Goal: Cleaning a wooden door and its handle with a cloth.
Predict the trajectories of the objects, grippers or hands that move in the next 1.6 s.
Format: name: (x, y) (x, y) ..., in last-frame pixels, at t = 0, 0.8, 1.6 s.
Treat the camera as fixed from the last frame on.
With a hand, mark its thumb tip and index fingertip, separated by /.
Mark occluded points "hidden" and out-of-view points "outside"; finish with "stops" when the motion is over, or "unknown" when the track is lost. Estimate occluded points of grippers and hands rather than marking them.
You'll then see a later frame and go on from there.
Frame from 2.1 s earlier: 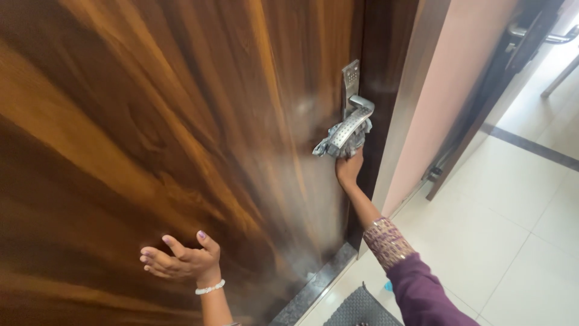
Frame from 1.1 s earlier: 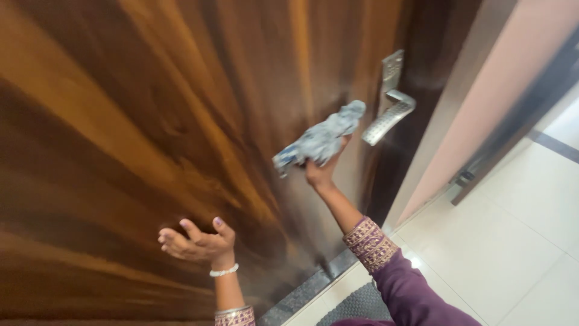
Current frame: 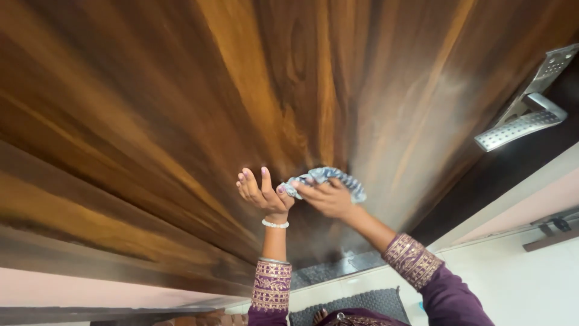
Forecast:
blue patterned cloth: (324, 180) (328, 118) (328, 80)
left hand: (278, 186)/(263, 168) (279, 181)/(257, 169) (292, 179)/(257, 172)
right hand: (311, 195)/(301, 186) (313, 136)/(310, 120) (317, 101)/(315, 71)

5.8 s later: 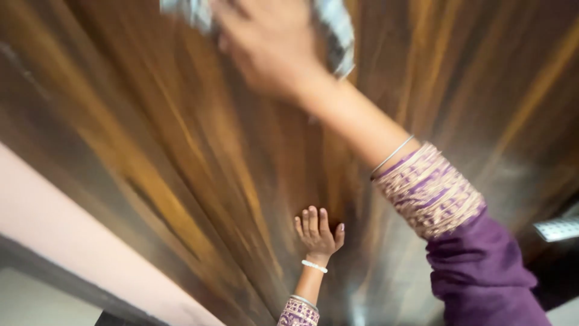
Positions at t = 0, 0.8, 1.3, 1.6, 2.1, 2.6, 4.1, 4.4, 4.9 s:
blue patterned cloth: (312, 25) hidden hidden outside (333, 198) (251, 160) (243, 270) (215, 224) (243, 258)
left hand: (341, 224)/(322, 209) (340, 225)/(321, 210) (333, 221)/(315, 207) (336, 221)/(316, 206) (343, 246)/(314, 211) (273, 173)/(263, 166) (253, 265)/(228, 262) (235, 220)/(202, 213) (256, 250)/(229, 248)

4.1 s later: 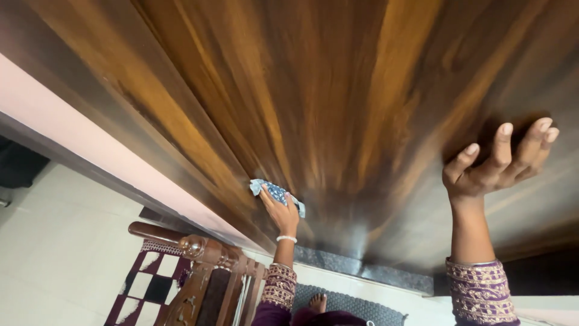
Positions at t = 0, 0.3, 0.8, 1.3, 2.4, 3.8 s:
blue patterned cloth: (276, 194) (251, 147) (277, 182) (285, 78) outside outside
left hand: (287, 191)/(262, 183) (273, 146)/(237, 134) (292, 177)/(264, 170) (326, 84)/(272, 60) outside outside
right hand: (479, 145)/(507, 124) (483, 147)/(511, 126) (476, 147)/(503, 127) (490, 147)/(573, 135) (498, 155)/(562, 139) (512, 158)/(570, 145)

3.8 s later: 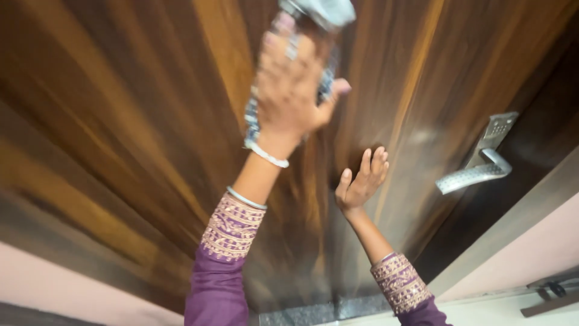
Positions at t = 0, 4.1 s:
blue patterned cloth: (303, 54) outside
left hand: (341, 83)/(311, 49) (227, 139)/(191, 117)
right hand: (348, 170)/(369, 151) outside

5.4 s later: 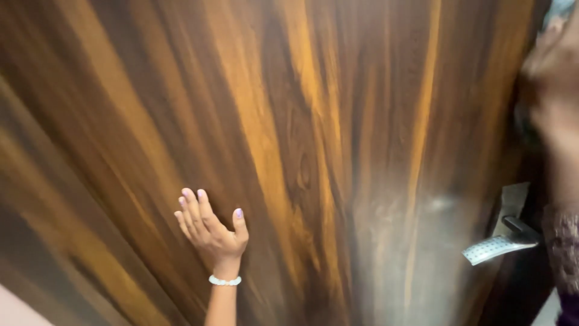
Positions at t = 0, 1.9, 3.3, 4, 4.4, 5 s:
blue patterned cloth: (546, 54) (301, 109) (315, 273) (462, 281) (572, 303) (520, 256)
left hand: (237, 206)/(199, 191) (215, 265)/(183, 264) (210, 278)/(178, 272) (212, 275)/(182, 268) (352, 268)/(347, 254) (514, 276)/(498, 269)
right hand: (533, 41)/(545, 9) (219, 103)/(201, 78) (277, 281)/(272, 271) (451, 270)/(482, 273) (572, 303)/outside (546, 273)/(539, 257)

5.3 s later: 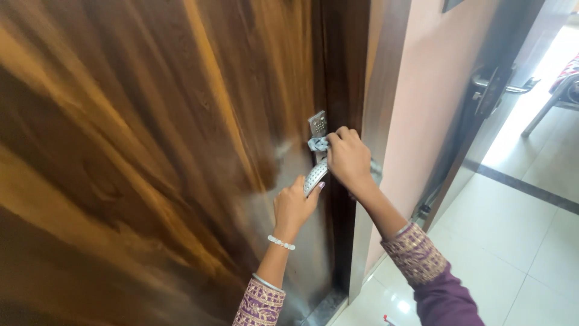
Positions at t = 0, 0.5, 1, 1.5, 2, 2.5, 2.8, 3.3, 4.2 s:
blue patterned cloth: (326, 147) (322, 151) (322, 135) (323, 137) (327, 137) (336, 139) (330, 152) (326, 180) (310, 166)
left hand: (320, 185)/(304, 187) (328, 168)/(314, 157) (320, 172)/(316, 157) (320, 176)/(315, 153) (325, 175)/(317, 151) (319, 180)/(319, 155) (318, 177)/(319, 154) (316, 178)/(316, 152) (327, 178)/(318, 162)
right hand: (332, 144)/(327, 138) (328, 139)/(320, 133) (320, 114)/(319, 106) (313, 114)/(312, 107) (325, 109)/(323, 101) (329, 116)/(336, 120) (329, 138)/(329, 133) (328, 179)/(331, 170) (299, 185)/(298, 182)

